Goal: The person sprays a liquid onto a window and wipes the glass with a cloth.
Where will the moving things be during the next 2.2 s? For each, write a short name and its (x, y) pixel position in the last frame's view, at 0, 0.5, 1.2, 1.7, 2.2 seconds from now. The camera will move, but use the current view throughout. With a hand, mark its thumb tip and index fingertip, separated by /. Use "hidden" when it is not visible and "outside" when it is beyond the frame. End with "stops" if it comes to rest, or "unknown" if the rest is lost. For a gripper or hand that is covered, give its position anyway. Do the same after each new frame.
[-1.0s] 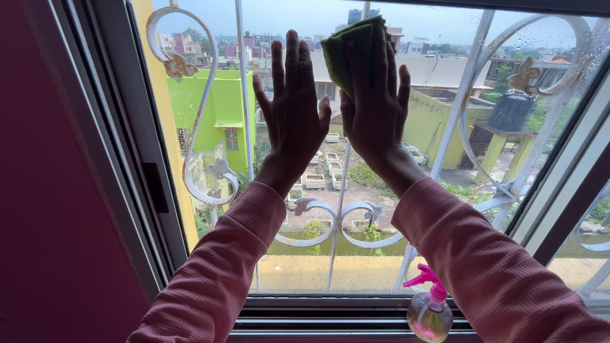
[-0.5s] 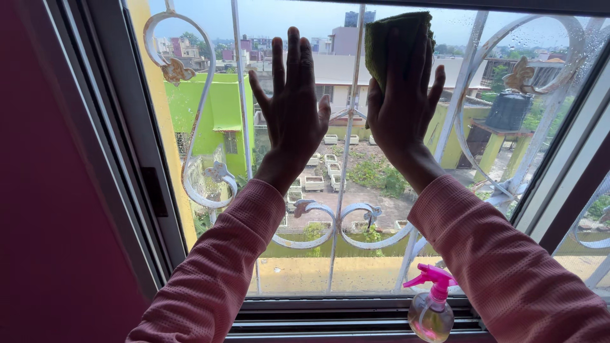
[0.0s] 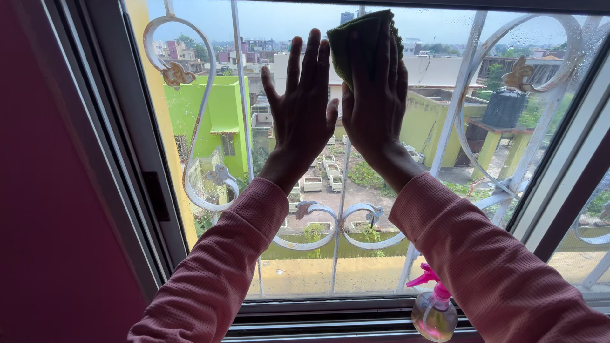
dark green cleaning cloth: (362, 46) (388, 41) (361, 39) (390, 43) (386, 43)
left hand: (336, 98)/(322, 42) (315, 100)/(289, 40) (325, 95)/(310, 35) (297, 101)/(269, 42) (308, 98)/(276, 40)
right hand: (348, 79)/(357, 40) (367, 75)/(386, 35) (351, 75)/(361, 34) (377, 77)/(393, 34) (366, 77)/(389, 37)

